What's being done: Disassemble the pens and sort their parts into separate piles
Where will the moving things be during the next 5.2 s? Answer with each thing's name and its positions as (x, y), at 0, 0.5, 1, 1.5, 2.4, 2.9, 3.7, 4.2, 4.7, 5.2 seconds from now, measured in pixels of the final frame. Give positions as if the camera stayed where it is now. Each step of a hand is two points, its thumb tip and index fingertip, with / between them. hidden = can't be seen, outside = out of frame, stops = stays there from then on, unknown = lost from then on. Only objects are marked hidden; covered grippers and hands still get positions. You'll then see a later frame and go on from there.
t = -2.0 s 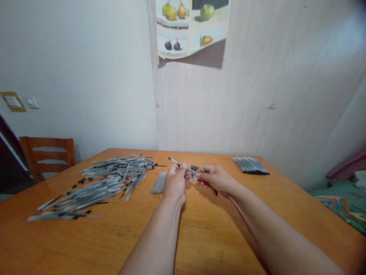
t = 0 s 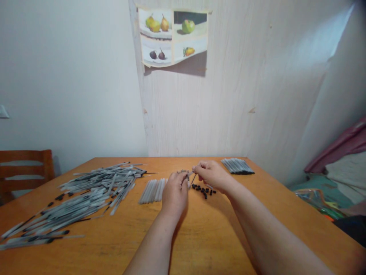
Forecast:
assembled clear pen with black tip: (190, 173) (191, 168) (234, 156) (238, 161) (239, 165) (239, 166) hidden hidden hidden hidden
left hand: (186, 181)/(190, 175) (183, 179)/(182, 170) (186, 181)/(186, 174) (188, 181)/(187, 176) stops
right hand: (193, 169)/(199, 176) (203, 171)/(206, 174) (237, 162)/(237, 166) (243, 166)/(242, 170) (241, 169)/(241, 173) (239, 170)/(240, 173) (238, 170)/(239, 174) (238, 171)/(239, 175) (243, 170)/(241, 173) (244, 169)/(241, 173)

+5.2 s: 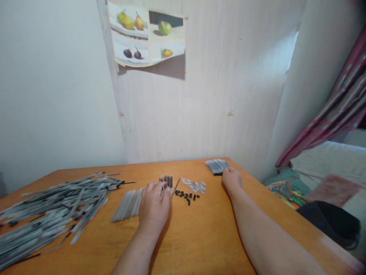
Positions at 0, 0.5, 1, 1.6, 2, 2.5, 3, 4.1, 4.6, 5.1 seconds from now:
translucent pen barrel: hidden hidden (146, 201) (146, 201) (146, 200) (154, 199) (162, 187) (141, 186) stops
left hand: (168, 189)/(168, 186) (157, 184)/(157, 182) (136, 181)/(136, 182) (128, 185)/(129, 185) (129, 186)/(130, 186) (132, 186)/(133, 186) (157, 186)/(158, 179) (145, 179)/(145, 181) stops
right hand: (226, 170)/(224, 174) (219, 168)/(217, 172) (201, 167)/(199, 169) (152, 211)/(152, 212) (152, 213)/(152, 213) (156, 208)/(161, 207) (173, 191)/(174, 192) (170, 192)/(170, 194) (167, 193)/(171, 193) (168, 196)/(172, 194)

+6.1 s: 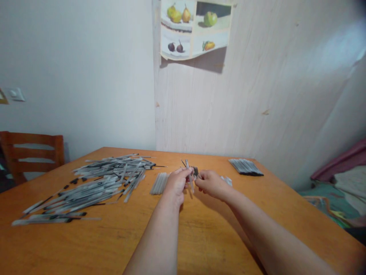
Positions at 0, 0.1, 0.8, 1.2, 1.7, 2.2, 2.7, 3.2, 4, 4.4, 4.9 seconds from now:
translucent pen barrel: (189, 175) (190, 175) (190, 172) (193, 173) (195, 173) (197, 176) (198, 177) (196, 173) stops
thin black ink refill: (190, 170) (191, 169) (203, 159) (211, 153) (213, 156) (211, 162) (204, 169) hidden hidden hidden hidden
small black pen cap: hidden hidden hidden hidden hidden hidden hidden hidden hidden (215, 193) (214, 180)
left hand: (193, 170)/(193, 172) (193, 169)/(194, 171) (190, 166)/(191, 166) (199, 169)/(197, 168) (200, 174)/(201, 174) (202, 178)/(201, 177) (204, 177)/(206, 176) (201, 174)/(202, 172) stops
right hand: (197, 182)/(199, 188) (196, 182)/(199, 188) (195, 173)/(190, 170) (224, 146)/(221, 148) (227, 144)/(224, 145) (222, 147)/(225, 146) (212, 155)/(211, 160) (217, 168)/(219, 173) (216, 194)/(218, 192) (220, 199)/(219, 196) (215, 187)/(216, 189)

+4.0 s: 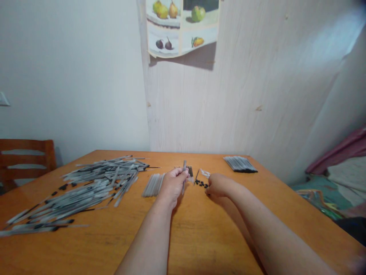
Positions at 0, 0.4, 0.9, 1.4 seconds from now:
translucent pen barrel: (184, 176) (184, 176) (185, 174) (192, 174)
small black pen cap: hidden (208, 192) (206, 179) (202, 161)
left hand: (190, 170)/(190, 173) (190, 170)/(190, 173) (192, 172)/(193, 172) (199, 178)/(200, 176)
right hand: (210, 193)/(211, 191) (213, 198)/(213, 195) (208, 187)/(208, 188) (202, 161)/(203, 163)

